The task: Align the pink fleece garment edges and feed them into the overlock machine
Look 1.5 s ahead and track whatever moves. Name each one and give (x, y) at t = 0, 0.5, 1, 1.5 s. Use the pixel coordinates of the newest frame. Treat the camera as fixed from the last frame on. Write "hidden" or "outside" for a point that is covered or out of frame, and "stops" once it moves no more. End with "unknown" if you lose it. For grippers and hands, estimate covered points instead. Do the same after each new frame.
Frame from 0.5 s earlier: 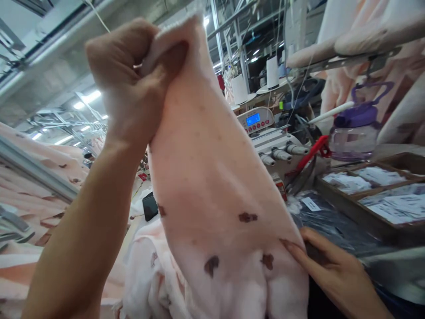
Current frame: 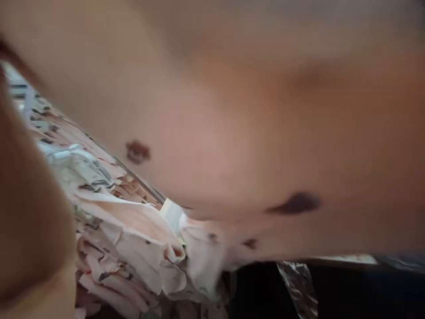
pink fleece garment: (247, 205) (225, 224) (215, 208) (215, 210)

